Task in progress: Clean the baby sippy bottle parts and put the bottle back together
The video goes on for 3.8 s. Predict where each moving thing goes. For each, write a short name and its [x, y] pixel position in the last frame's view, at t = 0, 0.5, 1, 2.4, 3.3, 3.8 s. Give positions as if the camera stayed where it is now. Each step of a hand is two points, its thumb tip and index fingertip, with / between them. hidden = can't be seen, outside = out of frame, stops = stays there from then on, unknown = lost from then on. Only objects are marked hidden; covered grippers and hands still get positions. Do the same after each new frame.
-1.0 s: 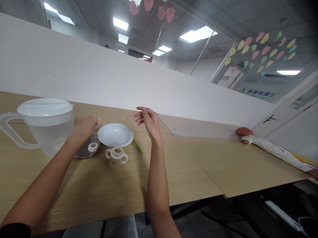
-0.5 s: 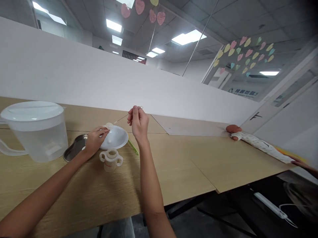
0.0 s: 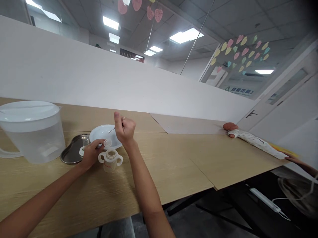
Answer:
right hand: [113, 112]/[116, 130] [105, 117]/[105, 129] [103, 120]/[105, 129] [91, 145]/[98, 152] [106, 140]/[109, 150] [104, 143]/[108, 147]

